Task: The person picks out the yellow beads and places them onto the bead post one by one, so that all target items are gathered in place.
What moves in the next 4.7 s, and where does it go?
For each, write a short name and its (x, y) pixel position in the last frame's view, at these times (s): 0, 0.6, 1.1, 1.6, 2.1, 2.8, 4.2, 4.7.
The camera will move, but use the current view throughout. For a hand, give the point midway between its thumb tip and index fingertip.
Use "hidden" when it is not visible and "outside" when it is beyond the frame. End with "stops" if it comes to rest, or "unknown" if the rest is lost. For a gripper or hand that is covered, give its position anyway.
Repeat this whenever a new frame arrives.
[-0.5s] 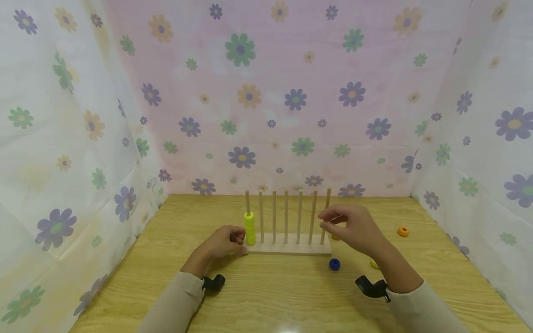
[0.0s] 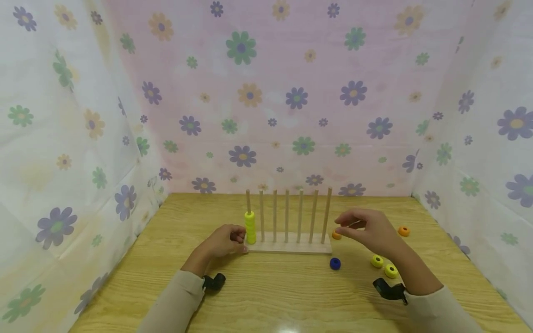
yellow bead: (377, 262) (377, 262) (377, 262) (377, 262) (376, 260) (374, 257) (372, 254) (370, 245)
right hand: (343, 228) (369, 234) (380, 243) (385, 249) (385, 252) (383, 253) (378, 254) (376, 246)

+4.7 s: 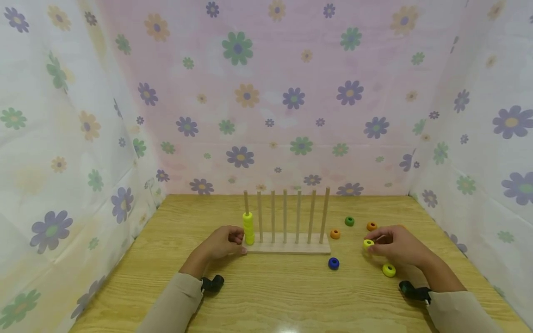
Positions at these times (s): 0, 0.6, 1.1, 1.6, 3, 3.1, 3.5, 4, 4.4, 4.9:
yellow bead: (368, 244) (363, 237) (359, 229) (357, 221) (332, 210) (329, 209) (321, 206) (316, 202) (310, 199) (302, 196)
right hand: (373, 246) (367, 238) (363, 230) (360, 222) (335, 212) (332, 211) (324, 208) (318, 205) (312, 204) (303, 202)

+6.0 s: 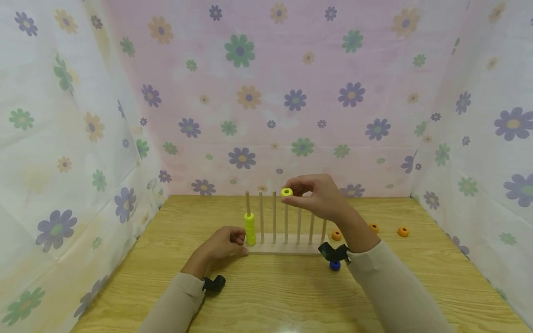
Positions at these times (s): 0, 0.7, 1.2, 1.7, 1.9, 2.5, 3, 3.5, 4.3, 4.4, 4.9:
yellow bead: (286, 192) (273, 189) (263, 190) (257, 182) (253, 182) (250, 184) (248, 186) (246, 188) stops
right hand: (288, 197) (274, 194) (264, 195) (257, 187) (254, 186) (250, 187) (250, 187) (247, 189) stops

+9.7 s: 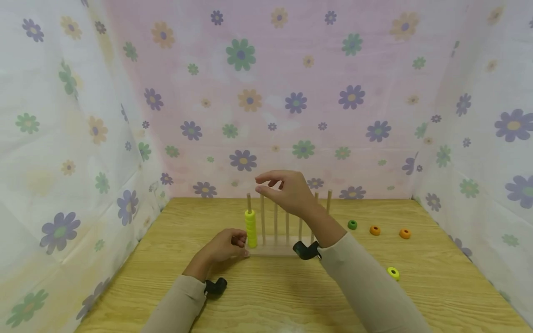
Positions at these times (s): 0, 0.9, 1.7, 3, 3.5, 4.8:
right hand: (260, 186) (288, 201) (324, 218) (372, 240) (389, 252) (395, 268)

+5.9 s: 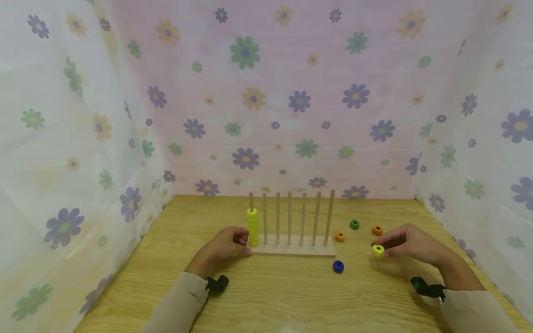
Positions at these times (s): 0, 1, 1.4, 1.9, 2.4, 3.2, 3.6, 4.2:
yellow bead: (378, 251) (360, 225) (350, 218) (337, 209) (323, 200) (302, 190) (290, 189) (273, 187)
right hand: (386, 249) (368, 226) (358, 219) (345, 211) (330, 202) (308, 192) (295, 191) (277, 189)

